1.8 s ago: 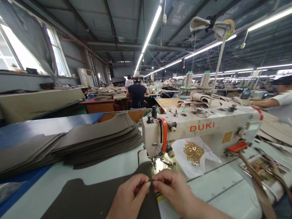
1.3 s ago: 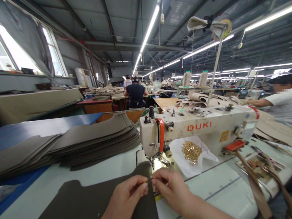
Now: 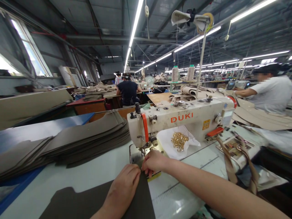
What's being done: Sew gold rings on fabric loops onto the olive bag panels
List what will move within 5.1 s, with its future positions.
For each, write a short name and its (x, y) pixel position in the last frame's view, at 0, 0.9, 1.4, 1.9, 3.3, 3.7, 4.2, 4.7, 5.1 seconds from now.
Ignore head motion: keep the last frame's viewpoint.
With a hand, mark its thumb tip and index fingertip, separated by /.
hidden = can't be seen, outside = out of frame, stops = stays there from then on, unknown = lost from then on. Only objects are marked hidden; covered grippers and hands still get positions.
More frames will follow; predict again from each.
olive fabric bag panel: (97, 203) (99, 198) (100, 190) (101, 191) (102, 190) (106, 185) (105, 186) (101, 193) (107, 177)
gold ring with olive fabric loop: (141, 168) (143, 168) (144, 168) (144, 169) (144, 168) (145, 168) (145, 167) (143, 168) (145, 159)
left hand: (138, 172)/(142, 176) (138, 171)/(142, 176) (138, 171)/(142, 176) (139, 168)/(144, 174) (140, 169)/(144, 173) (140, 169)/(143, 173) (141, 168)/(145, 171) (138, 170)/(144, 173) (141, 160)/(146, 163)
right hand: (140, 172)/(143, 172) (151, 191)/(151, 187) (145, 187)/(146, 188) (146, 187)/(145, 188) (147, 187)/(146, 185) (145, 187)/(148, 185) (146, 187)/(147, 184) (146, 183)/(145, 182) (148, 172)/(149, 171)

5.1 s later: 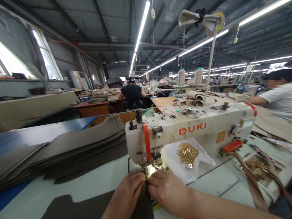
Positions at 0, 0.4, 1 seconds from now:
olive fabric bag panel: (97, 207) (99, 200) (99, 202)
left hand: (141, 181)/(147, 184) (141, 174)/(147, 176) (142, 174)/(147, 176)
right hand: (150, 196)/(151, 195) (150, 188)/(150, 188) (150, 188)/(150, 187)

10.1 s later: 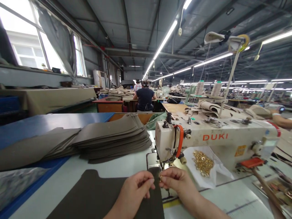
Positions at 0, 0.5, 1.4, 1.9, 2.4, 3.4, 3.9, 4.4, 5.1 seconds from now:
olive fabric bag panel: (105, 196) (105, 196) (105, 196) (105, 196) (105, 196) (117, 193) (117, 215) outside (127, 208)
gold metal ring: (161, 178) (158, 181) (156, 187) (157, 185) (157, 186) (155, 184) (154, 186) hidden hidden
short olive fabric loop: (156, 178) (156, 182) (156, 190) (158, 188) (159, 186) (159, 183) (158, 185) (160, 184) hidden
left hand: (154, 180)/(155, 184) (158, 183)/(156, 187) (156, 192)/(153, 192) (157, 189)/(154, 189) (159, 191)/(154, 186) (151, 181)/(151, 174) (149, 196)/(152, 186) (157, 188)/(161, 196) (157, 186)/(160, 194)
right hand: (161, 179)/(160, 178) (160, 182)/(160, 180) (156, 195)/(158, 189) (162, 188)/(161, 193) (161, 191)/(161, 194) (164, 189)/(163, 192) (160, 186)/(162, 192) (156, 181)/(159, 185) (176, 216)/(170, 211)

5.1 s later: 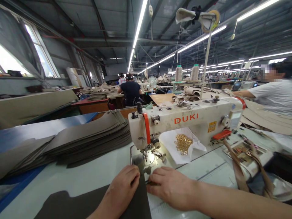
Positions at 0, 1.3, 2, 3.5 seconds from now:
olive fabric bag panel: (91, 204) (93, 200) (92, 202) (109, 173)
short olive fabric loop: hidden (143, 175) (141, 174) (146, 158)
left hand: (136, 175)/(140, 181) (138, 173)/(142, 180) (138, 175)/(142, 180) (142, 158)/(146, 162)
right hand: (153, 196)/(149, 193) (144, 194)/(145, 194) (143, 189)/(144, 188) (148, 170)/(150, 170)

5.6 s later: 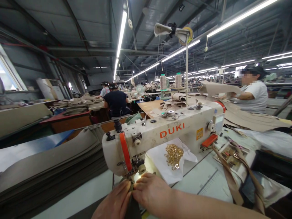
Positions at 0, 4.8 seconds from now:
thick stack of olive panels: (52, 167) outside
left hand: (126, 198)/(133, 188) outside
right hand: (134, 202)/(139, 201) outside

